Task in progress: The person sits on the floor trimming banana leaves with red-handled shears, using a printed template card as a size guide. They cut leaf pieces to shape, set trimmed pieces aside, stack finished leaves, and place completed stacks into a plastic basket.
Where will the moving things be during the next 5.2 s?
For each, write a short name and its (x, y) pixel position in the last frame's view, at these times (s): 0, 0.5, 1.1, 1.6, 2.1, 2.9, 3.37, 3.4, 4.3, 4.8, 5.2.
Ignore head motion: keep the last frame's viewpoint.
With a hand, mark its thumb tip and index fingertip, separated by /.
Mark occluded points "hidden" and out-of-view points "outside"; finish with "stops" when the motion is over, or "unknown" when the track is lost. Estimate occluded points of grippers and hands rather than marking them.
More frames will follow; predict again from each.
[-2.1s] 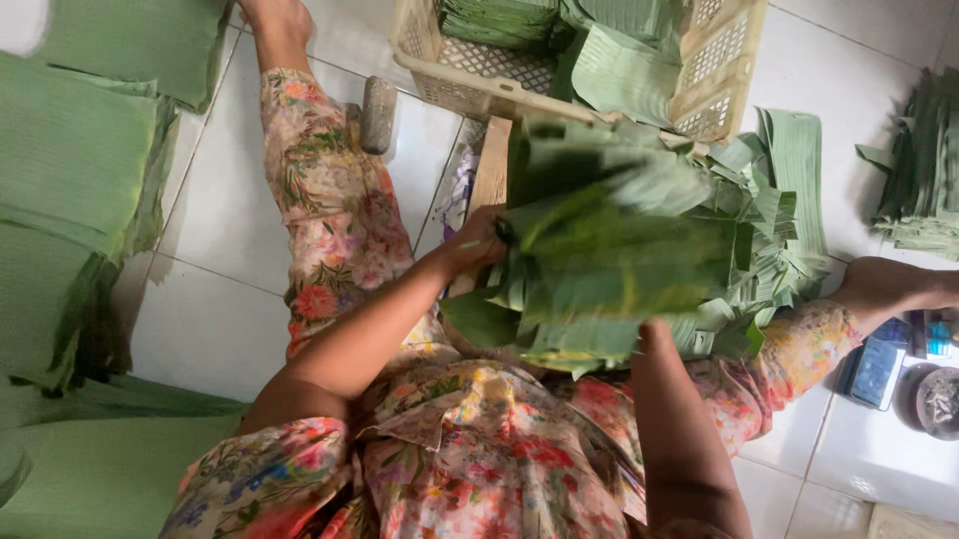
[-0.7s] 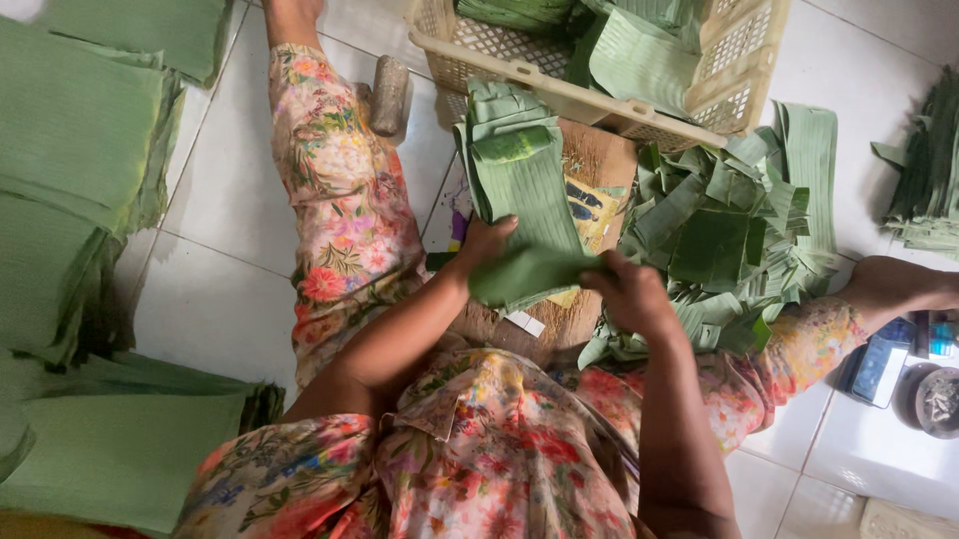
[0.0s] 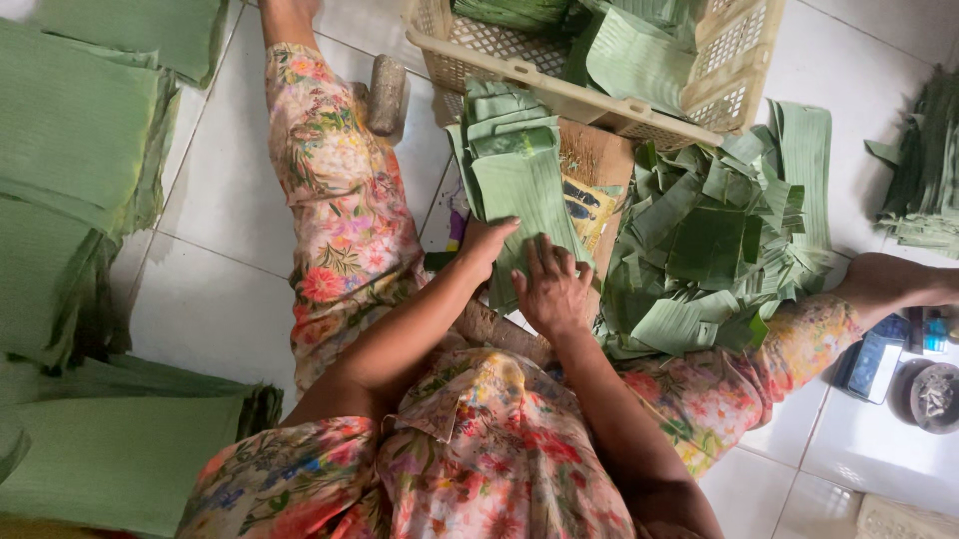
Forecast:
stack of banana leaf pieces: (521, 187) (533, 183) (498, 170) (504, 203) (503, 203) (499, 201) (486, 210) (484, 211) (496, 207) (503, 239) (503, 239)
yellow printed template card: (587, 211) (587, 211) (587, 211) (587, 211) (540, 277) (661, 296) stops
long banana leaf strip: (805, 172) (805, 172) (805, 172) (805, 172) (805, 172) (805, 172) (805, 172) (805, 172) (903, 105) (501, 189) (512, 223)
left hand: (522, 213)/(510, 200) (519, 199)/(513, 187) (363, 142)/(356, 122) (498, 227)/(509, 203) (497, 222)/(507, 201) (495, 221)/(508, 199) (481, 232)/(495, 205) (480, 233)/(494, 206) (490, 228)/(504, 202) (487, 236)/(482, 230) (518, 234)/(519, 231)
right hand: (518, 276)/(532, 242) (626, 278)/(588, 239) (597, 216)/(594, 201) (577, 208)/(584, 197) (540, 306)/(576, 279) (699, 327)/(700, 324) (826, 241)/(835, 238) (824, 236)/(837, 233) (890, 256)/(893, 235) (588, 194)/(597, 181) (584, 205)/(594, 189)

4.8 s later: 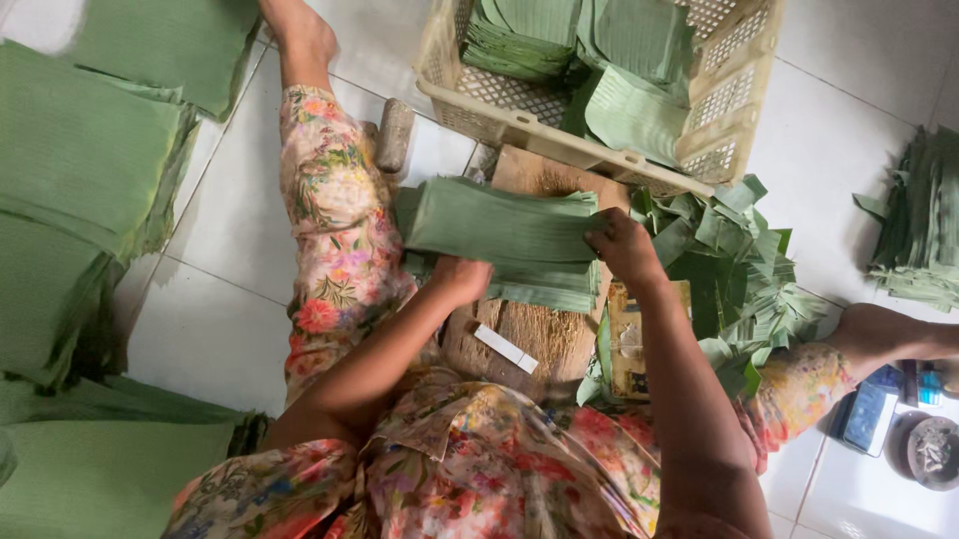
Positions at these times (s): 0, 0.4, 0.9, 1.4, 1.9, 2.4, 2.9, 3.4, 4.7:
stack of banana leaf pieces: (502, 274) (502, 274) (477, 247) (455, 246) stops
long banana leaf strip: (502, 225) (511, 258) hidden hidden hidden hidden hidden hidden hidden
bundle of banana leaf pieces: (922, 210) (922, 210) (922, 210) (939, 213) (923, 219) (944, 229) (603, 189) (555, 289) (492, 205)
left hand: (486, 270)/(482, 264) (516, 271)/(517, 267) (483, 277)/(500, 254) (463, 289)/(477, 268) (461, 289)/(473, 266) (480, 278)/(495, 257) (597, 305)/(599, 255) (517, 343)/(525, 332) (536, 293)/(537, 284)
right hand: (586, 235)/(595, 222) (582, 244)/(592, 228) (768, 239)/(770, 236) (864, 252)/outside (892, 261)/(943, 258) (920, 312)/(917, 306) (594, 333)/(614, 281) (566, 371)/(587, 309) (553, 296)/(555, 272)

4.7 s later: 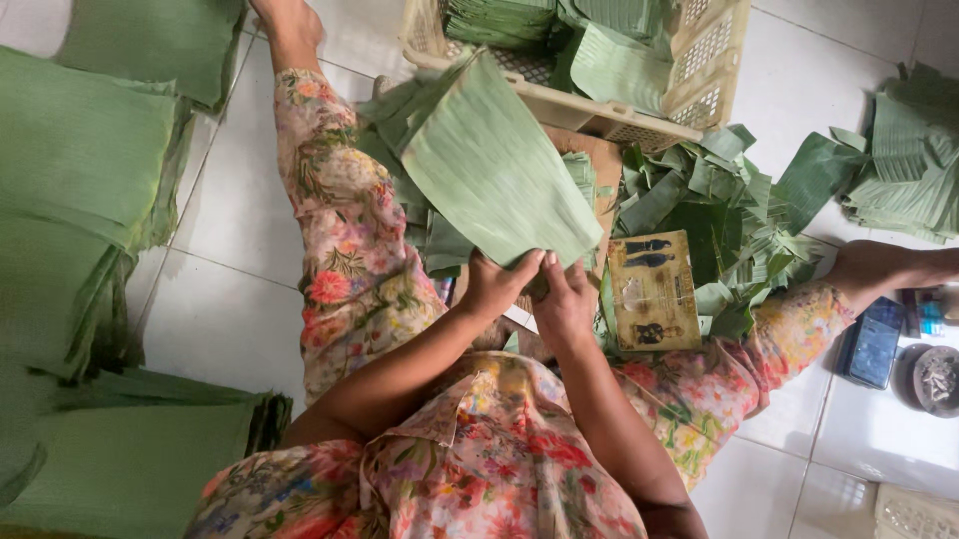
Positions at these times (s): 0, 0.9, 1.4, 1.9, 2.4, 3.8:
stack of banana leaf pieces: (432, 228) (499, 215) (501, 215) (462, 202) stops
yellow printed template card: (653, 290) (653, 290) (647, 297) (568, 227) (534, 213) (535, 216)
bundle of banana leaf pieces: (487, 165) (517, 206) hidden hidden hidden hidden
left hand: (538, 253)/(537, 245) (495, 243)/(506, 222) (481, 239)/(510, 212) (479, 239)/(507, 207) (519, 245)/(518, 202) (526, 244)/(529, 200)
right hand: (554, 256)/(554, 235) (580, 220)/(602, 202) (680, 297)/(693, 292) (622, 236)/(626, 212) (559, 224)/(567, 212) unknown

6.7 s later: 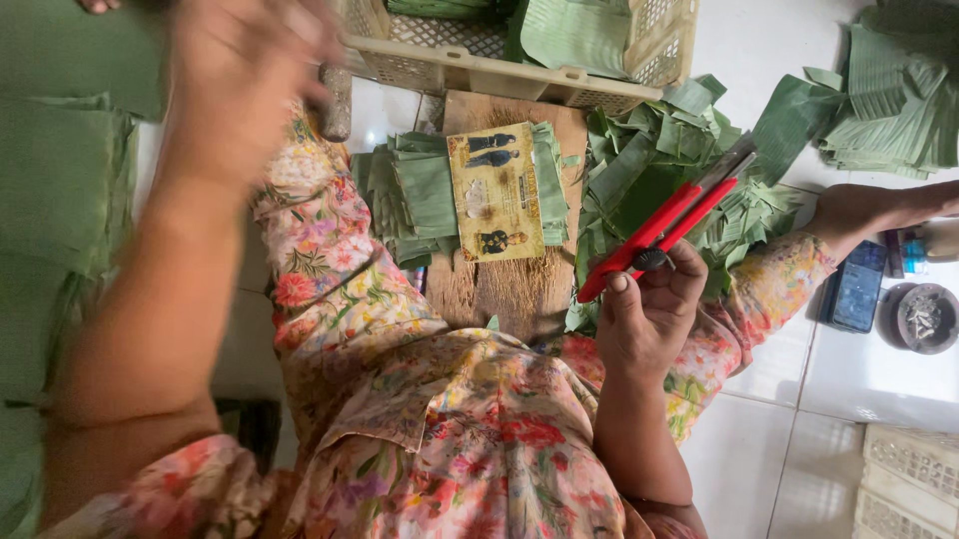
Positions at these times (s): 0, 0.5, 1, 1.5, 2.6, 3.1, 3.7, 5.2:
red-handled cutter: (667, 220) (581, 213) (548, 248) (545, 247) (544, 261) (544, 259) (540, 266) (609, 262)
left hand: (326, 25)/outside (572, 247)/(586, 250) (520, 253)/(535, 284) (519, 255)/(535, 281) (511, 265)/(521, 308) (517, 274)/(526, 293) (531, 295)/(523, 284) (514, 233)/(509, 199)
right hand: (619, 275)/(665, 245) (575, 270)/(590, 242) (537, 279)/(543, 261) (533, 277)/(538, 258) (546, 280)/(538, 258) (546, 272)/(552, 258) (550, 259)/(550, 261) (613, 255)/(603, 255)

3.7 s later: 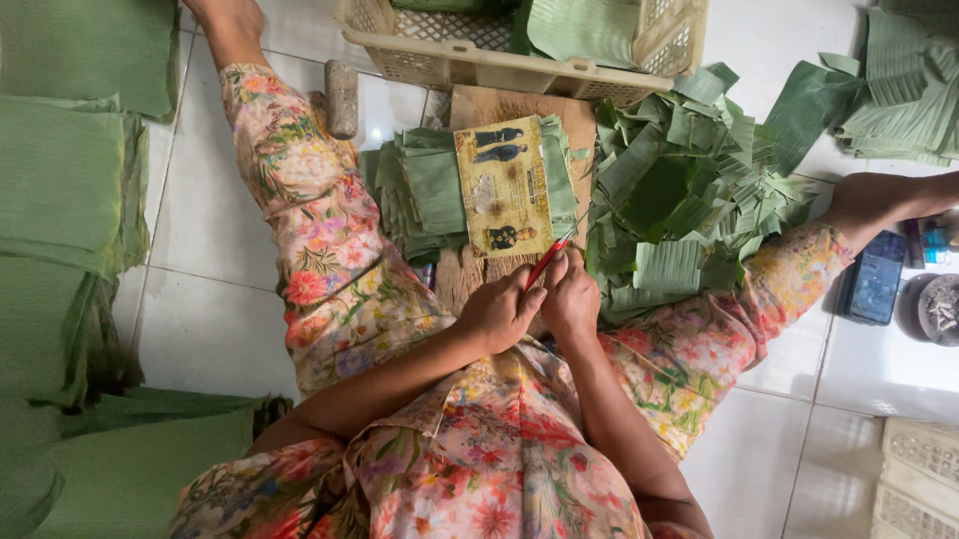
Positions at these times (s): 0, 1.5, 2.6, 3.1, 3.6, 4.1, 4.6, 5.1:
red-handled cutter: (548, 260) (619, 256) (562, 221) (565, 237) (565, 285) (574, 186) (557, 158) (561, 200)
left hand: (540, 290)/(532, 280) (522, 228)/(517, 194) (512, 196)/(521, 176) (514, 219)/(530, 174) (514, 226)/(525, 177) (513, 218)/(526, 170) (518, 204)/(529, 176) (513, 216)/(522, 181)
right hand: (559, 254)/(559, 255) (623, 249)/(612, 249) (561, 252)/(572, 196) (568, 271)/(571, 215) (568, 313)/(570, 263) (578, 226)/(587, 176) (562, 186)/(562, 148) (563, 235)/(568, 186)

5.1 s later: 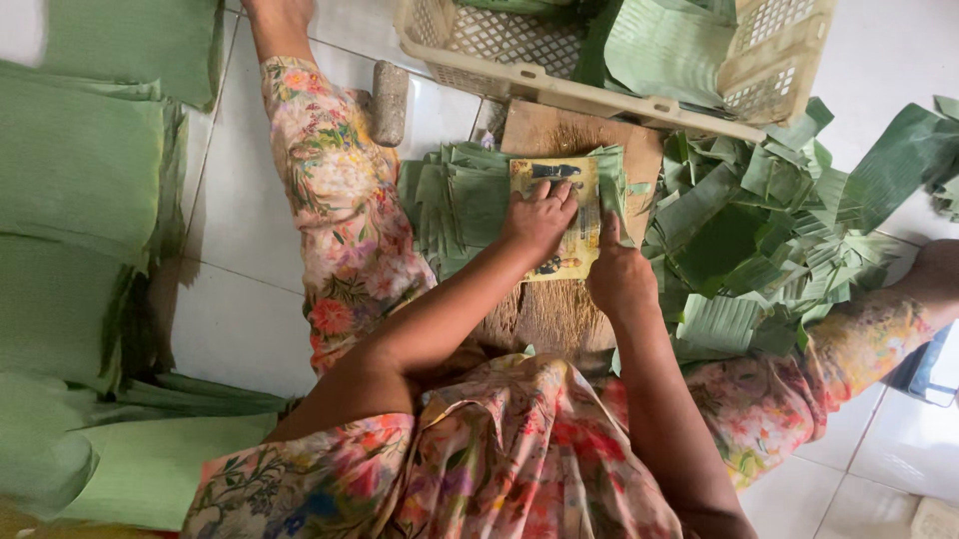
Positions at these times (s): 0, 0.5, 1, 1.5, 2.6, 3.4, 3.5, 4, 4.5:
red-handled cutter: (608, 225) (606, 286) (649, 267) (606, 185) (602, 307) (600, 186) (600, 185) (597, 249) (641, 286)
right hand: (605, 263)/(618, 210) (599, 324)/(614, 271) (647, 303)/(664, 257) (606, 217)/(616, 170) (605, 343)/(613, 298) (600, 218)/(608, 167) (599, 219)/(607, 170) (595, 292)/(608, 237) (643, 314)/(654, 274)

